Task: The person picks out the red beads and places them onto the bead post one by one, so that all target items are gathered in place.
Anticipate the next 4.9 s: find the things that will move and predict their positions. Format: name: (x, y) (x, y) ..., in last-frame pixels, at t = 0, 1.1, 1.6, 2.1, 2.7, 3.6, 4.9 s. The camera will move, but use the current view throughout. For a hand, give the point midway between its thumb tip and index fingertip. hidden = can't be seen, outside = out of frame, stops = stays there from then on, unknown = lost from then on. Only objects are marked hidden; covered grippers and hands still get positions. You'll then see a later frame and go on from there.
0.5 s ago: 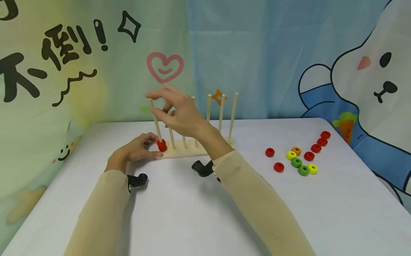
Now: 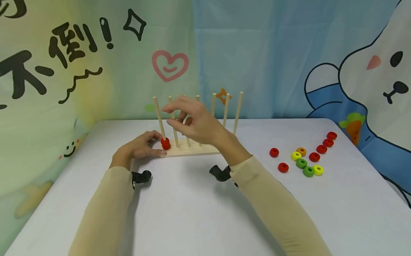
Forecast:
right hand: (173, 118) (208, 133) (226, 139) (240, 143) (257, 149) (278, 155) (283, 168)

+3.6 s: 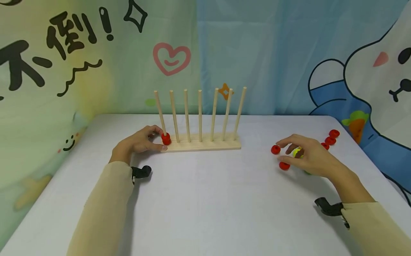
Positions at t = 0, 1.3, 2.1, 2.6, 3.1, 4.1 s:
red wooden bead: (284, 166) (284, 166) (287, 160) (281, 157) (270, 154) (251, 148)
right hand: (281, 153) (285, 166) (282, 160) (277, 158) (269, 156) (252, 149)

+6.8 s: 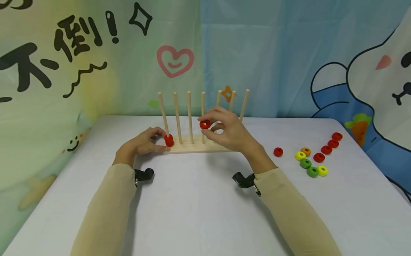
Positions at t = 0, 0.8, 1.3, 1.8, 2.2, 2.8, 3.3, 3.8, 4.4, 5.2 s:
red wooden bead: (205, 124) (190, 123) (181, 116) (170, 110) (161, 105) (160, 94) (164, 114) (168, 134) stops
right hand: (206, 127) (192, 127) (185, 119) (174, 111) (166, 106) (162, 97) (163, 93) (169, 99) (190, 116) (223, 136)

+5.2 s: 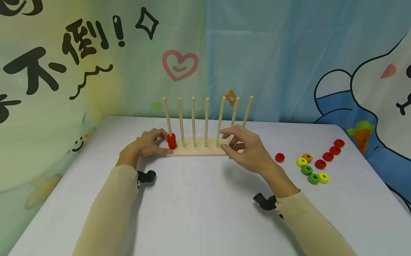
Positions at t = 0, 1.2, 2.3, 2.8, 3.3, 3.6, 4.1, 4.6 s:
right hand: (227, 141) (263, 144) (275, 149) (277, 153) (278, 158) (278, 160) (276, 155) (270, 154)

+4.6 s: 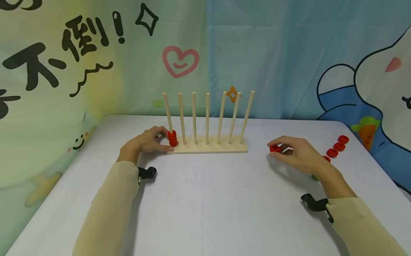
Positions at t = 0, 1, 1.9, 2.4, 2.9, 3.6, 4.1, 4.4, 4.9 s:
red wooden bead: (275, 149) (256, 142) (239, 134) (225, 127) (209, 120) (192, 117) (181, 114) (174, 105) (166, 97)
right hand: (273, 150) (256, 144) (240, 137) (226, 130) (212, 123) (195, 120) (185, 117) (178, 109) (169, 98)

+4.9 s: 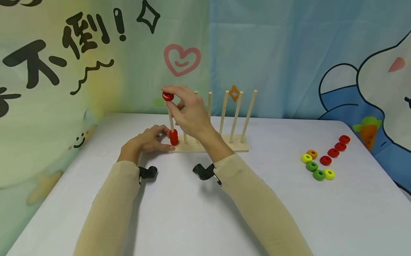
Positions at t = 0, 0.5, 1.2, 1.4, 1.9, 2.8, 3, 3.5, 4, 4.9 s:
red wooden bead: (168, 95) (165, 90) (172, 128) stops
right hand: (171, 98) (166, 92) (175, 99) (185, 101) (200, 112) (233, 122) (242, 123) (266, 125) (290, 126) (313, 135)

